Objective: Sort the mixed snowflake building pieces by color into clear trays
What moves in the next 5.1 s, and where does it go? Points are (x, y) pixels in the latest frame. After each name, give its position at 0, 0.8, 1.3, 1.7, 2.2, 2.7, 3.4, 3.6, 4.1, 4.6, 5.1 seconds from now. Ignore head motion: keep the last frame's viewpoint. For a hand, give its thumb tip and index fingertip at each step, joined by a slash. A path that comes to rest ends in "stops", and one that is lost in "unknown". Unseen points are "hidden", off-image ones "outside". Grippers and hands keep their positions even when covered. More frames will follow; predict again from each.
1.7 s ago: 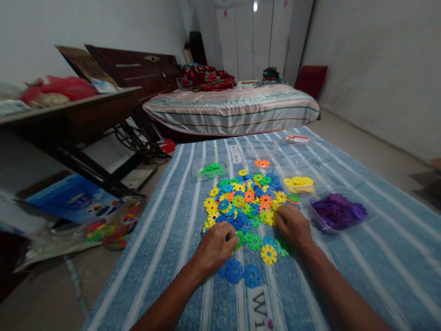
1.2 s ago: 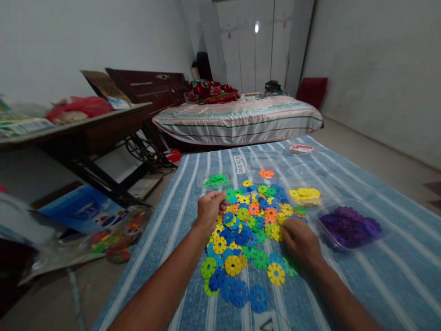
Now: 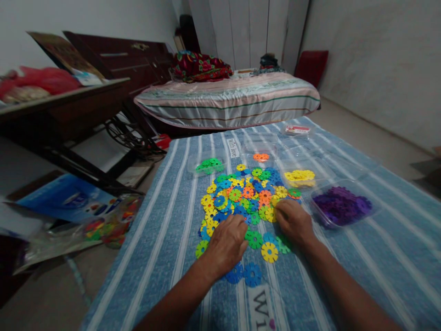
green snowflake piece: (249, 236) (229, 203) (218, 185) hidden hidden hidden hidden hidden hidden hidden hidden
green snowflake piece: (256, 240) (256, 240) (256, 240) (256, 240) (256, 240) (257, 239) (236, 204) hidden hidden hidden hidden
left hand: (244, 242)/(246, 237) (240, 230)/(243, 237) (214, 185)/(214, 189) (220, 176)/(219, 178) (255, 237)/(255, 235) (254, 246)/(254, 239) (234, 199)/(231, 200) (213, 165)/(209, 165) (265, 224)/(263, 226) (285, 245)/(281, 235) (280, 247)/(277, 243)

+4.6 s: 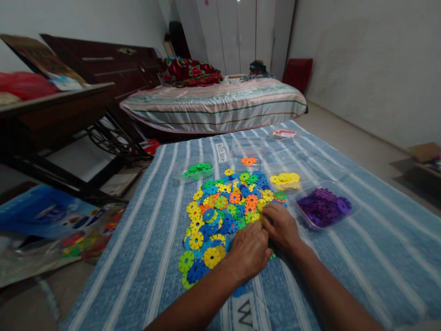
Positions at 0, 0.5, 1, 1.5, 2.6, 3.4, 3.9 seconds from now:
green snowflake piece: (272, 255) (269, 253) (255, 238) hidden hidden hidden hidden
left hand: (271, 252)/(268, 241) (267, 254)/(264, 251) (254, 233)/(248, 237) (194, 174)/(191, 175) (233, 233)/(235, 223) (238, 265)/(243, 268) (208, 243)/(212, 241)

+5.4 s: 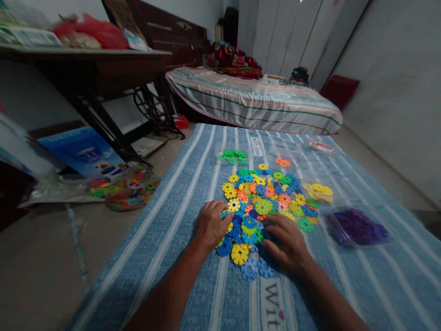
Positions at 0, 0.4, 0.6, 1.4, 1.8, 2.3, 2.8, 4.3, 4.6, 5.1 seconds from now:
green snowflake piece: (257, 235) (259, 234) (259, 234) (263, 232) (264, 232) (267, 227) hidden hidden hidden hidden
yellow snowflake piece: (277, 253) (277, 253) (277, 253) (277, 253) (277, 253) (277, 253) (277, 253) (277, 253) (276, 250) (276, 241)
left hand: (231, 213)/(229, 212) (230, 214)/(228, 214) (230, 213)/(229, 215) (233, 210)/(234, 206) (258, 224)/(261, 221) (265, 229)/(261, 232) (233, 155)/(231, 154) (214, 178)/(216, 182) stops
right hand: (267, 241)/(266, 232) (260, 243)/(256, 234) (262, 240)/(256, 233) (271, 232)/(266, 232) (272, 230)/(269, 236) (278, 230)/(269, 227) (278, 227)/(270, 231) (284, 233)/(282, 232) (278, 261)/(276, 245) (284, 248)/(276, 245)

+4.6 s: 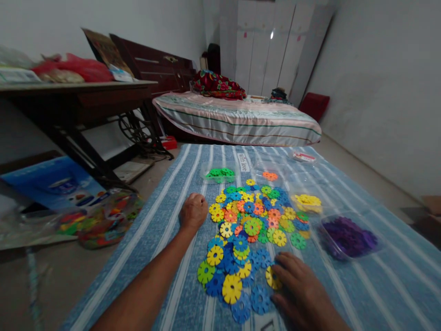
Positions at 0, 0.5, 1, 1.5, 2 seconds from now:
yellow snowflake piece: (274, 278) (273, 267) (271, 267) (271, 270) (272, 277)
right hand: (276, 293)/(272, 272) (280, 275)/(272, 272) (277, 276)/(267, 276) (278, 278)/(269, 285) (280, 286)/(267, 276)

